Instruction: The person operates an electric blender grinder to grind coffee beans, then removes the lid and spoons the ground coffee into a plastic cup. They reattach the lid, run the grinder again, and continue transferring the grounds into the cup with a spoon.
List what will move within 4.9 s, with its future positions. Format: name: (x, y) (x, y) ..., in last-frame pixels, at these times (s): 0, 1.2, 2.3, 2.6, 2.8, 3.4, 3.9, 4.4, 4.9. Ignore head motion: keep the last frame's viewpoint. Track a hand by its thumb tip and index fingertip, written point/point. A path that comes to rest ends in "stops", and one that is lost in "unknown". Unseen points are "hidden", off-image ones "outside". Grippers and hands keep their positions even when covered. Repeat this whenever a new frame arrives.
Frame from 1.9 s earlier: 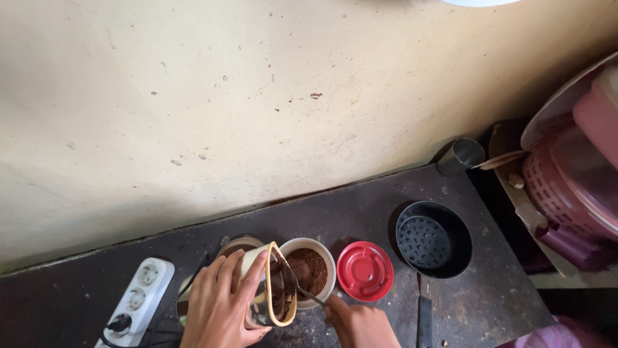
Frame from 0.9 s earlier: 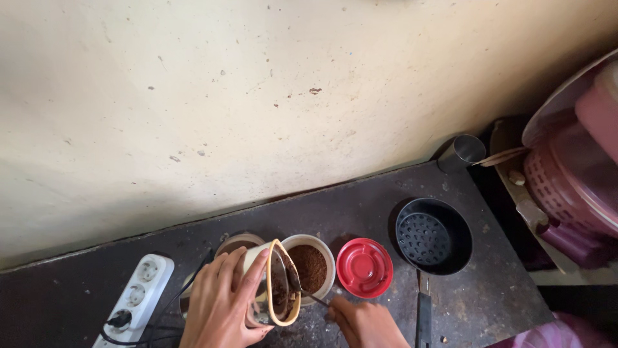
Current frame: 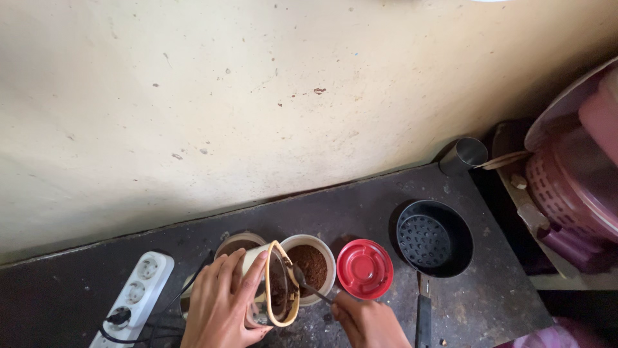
metal spoon: (315, 291) (302, 296) (302, 294) (300, 293) (294, 294) (318, 309) (318, 299) (324, 292) (325, 291)
left hand: (268, 332)/(263, 245) (267, 333)/(256, 261) (271, 325)/(267, 247) (272, 327)/(266, 247) (275, 329)/(267, 251) (269, 325)/(262, 252) (272, 328)/(267, 255) (270, 332)/(260, 253) (269, 336)/(247, 262)
right hand: (338, 311)/(334, 304) (322, 315)/(326, 312) (324, 311)/(329, 306) (321, 313)/(323, 303) (310, 307)/(311, 298) (341, 317)/(355, 334) (339, 314)/(345, 316) (345, 310)/(346, 303) (347, 309)/(345, 299)

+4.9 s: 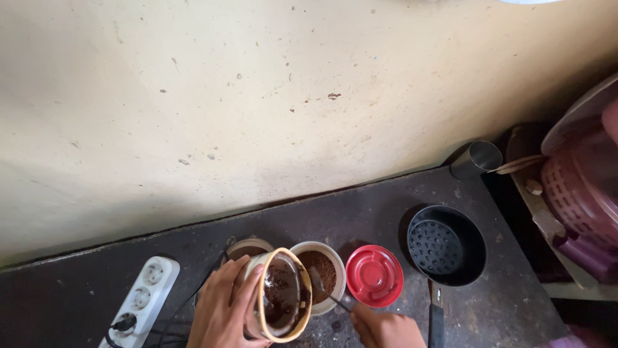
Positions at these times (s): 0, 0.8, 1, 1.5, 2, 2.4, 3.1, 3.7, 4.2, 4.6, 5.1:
cream electric grinder with yellow rim: (274, 293) (265, 320) (258, 323) (252, 313) (257, 308) (258, 304) (265, 306) (267, 299) (266, 299) (267, 295) (271, 291)
metal spoon: (333, 299) (275, 332) (278, 346) (289, 335) (296, 319) (290, 329) (296, 309) (293, 319) (310, 311) (316, 304) (322, 295)
left hand: (276, 345)/(255, 270) (251, 332)/(227, 307) (250, 336)/(218, 308) outside/(239, 301) outside/(256, 296) outside/(258, 290) outside/(265, 286) (272, 347)/(276, 264) outside/(281, 255) (281, 347)/(283, 251) (285, 343)/(285, 248)
right hand: (355, 318)/(354, 307) (311, 336)/(297, 325) (325, 340)/(310, 329) (318, 343)/(307, 326) (323, 325)/(309, 307) (309, 336)/(298, 321) (314, 326)/(310, 307) (312, 337)/(312, 311) (322, 322)/(325, 299) (333, 314)/(337, 300) (342, 311)/(348, 304)

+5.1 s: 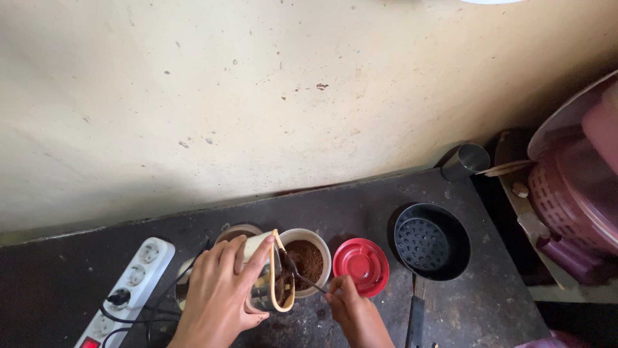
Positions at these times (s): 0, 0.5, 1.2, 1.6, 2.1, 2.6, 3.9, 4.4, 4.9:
cream electric grinder with yellow rim: (258, 272) (258, 272) (254, 271) (250, 271) (252, 271) (253, 269) (256, 268) (256, 270) (247, 282)
left hand: (269, 323)/(272, 231) (268, 324)/(264, 230) (263, 323)/(263, 230) (262, 320)/(270, 233) (259, 318)/(277, 235) (261, 319)/(278, 234) (260, 319)/(272, 231) (261, 322)/(269, 233) (259, 323)/(221, 239)
right hand: (327, 297)/(333, 292) (329, 295)/(332, 293) (335, 300)/(334, 297) (337, 289)/(339, 294) (337, 284)/(337, 288) (330, 286)/(330, 281) (335, 286)/(332, 275) (338, 288)/(336, 279) (331, 281)/(333, 275)

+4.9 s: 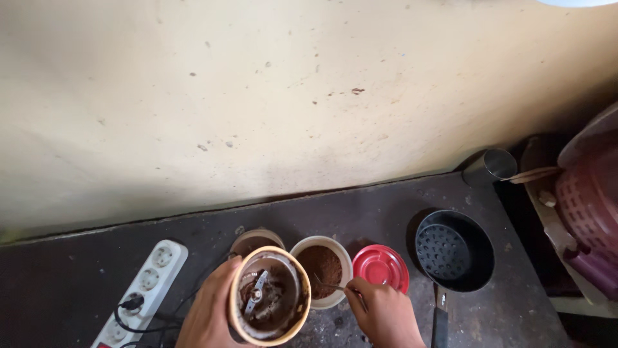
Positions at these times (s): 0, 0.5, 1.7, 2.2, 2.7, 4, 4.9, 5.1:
cream electric grinder with yellow rim: (267, 296) (215, 307) (175, 299) stops
metal spoon: (331, 286) (324, 280) hidden hidden hidden (328, 244) (336, 246) (329, 250)
clear plastic grinder lid: (258, 242) (258, 242) (264, 247) (284, 284) (260, 263) (295, 238) (307, 249) (308, 250)
left hand: (277, 336)/(241, 248) (243, 347)/(191, 275) (216, 325)/(160, 281) (237, 281)/(282, 286) (230, 280)/(256, 244) (272, 253)/(281, 219) (280, 278)/(293, 217) (280, 280)/(295, 218)
right hand: (349, 293)/(351, 286) (327, 283)/(333, 280) (280, 225)/(279, 217) (293, 251)/(291, 243) (333, 282)/(337, 282) (348, 255)/(342, 246) (352, 264)/(348, 250) (346, 267)/(340, 251)

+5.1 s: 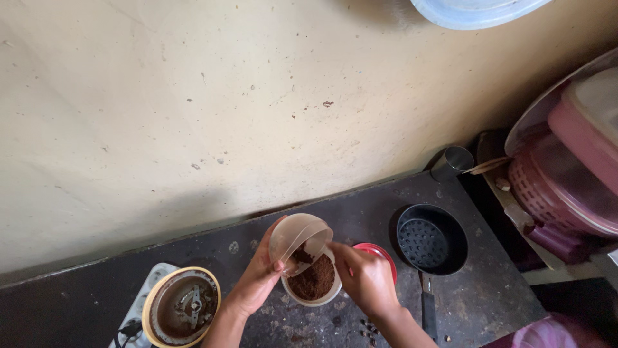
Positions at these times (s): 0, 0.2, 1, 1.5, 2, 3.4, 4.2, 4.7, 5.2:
metal spoon: (320, 244) (319, 258) (333, 262) (328, 258) (333, 260) (333, 269) (325, 269) (327, 257) (323, 243)
left hand: (278, 270)/(286, 220) (277, 270)/(283, 219) (276, 269)/(285, 219) (279, 270)/(290, 219) (283, 270)/(290, 217) (290, 283)/(292, 228) (277, 279)/(285, 225) (275, 272)/(291, 221) (263, 259)/(295, 223)
right hand: (336, 256)/(330, 243) (339, 271)/(331, 259) (354, 272)/(346, 262) (345, 270)/(341, 263) (352, 271)/(350, 266) (349, 281)/(347, 274) (344, 282)/(340, 275) (341, 270)/(339, 265) (337, 259)/(336, 253)

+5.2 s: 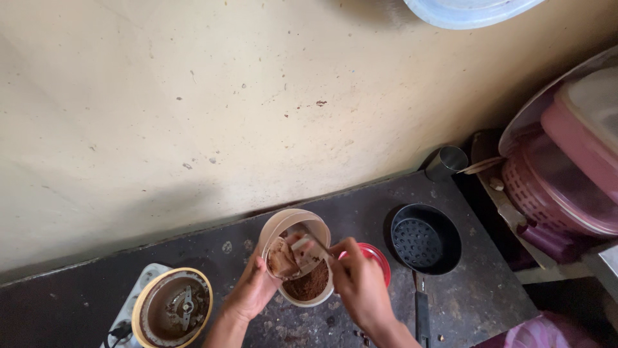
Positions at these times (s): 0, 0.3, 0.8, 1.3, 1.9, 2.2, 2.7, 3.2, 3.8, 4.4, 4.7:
metal spoon: (320, 245) (306, 258) (311, 265) (288, 255) (296, 255) (288, 256) (298, 262) (312, 237) (311, 244) (314, 236) (321, 237)
clear plastic grinder lid: (295, 244) (296, 247) (302, 252) (301, 250) (301, 262) (299, 269) (293, 266) (301, 264) (296, 257) (296, 257) (293, 248)
left hand: (258, 261)/(291, 224) (255, 261)/(296, 229) (259, 251)/(304, 236) (261, 235)/(295, 234) (265, 236)/(306, 245) (265, 239)/(302, 250) (258, 235)/(291, 243) (271, 232)/(290, 240) (267, 232)/(283, 232) (277, 245)/(286, 228) (279, 248)/(281, 220)
right hand: (334, 261)/(332, 254) (324, 272)/(322, 266) (333, 271)/(329, 258) (314, 262)/(303, 249) (318, 261)/(307, 251) (316, 282)/(304, 262) (325, 272)/(313, 257) (335, 250)/(328, 239) (337, 257)/(328, 242) (336, 254)/(331, 238) (344, 249)/(337, 236)

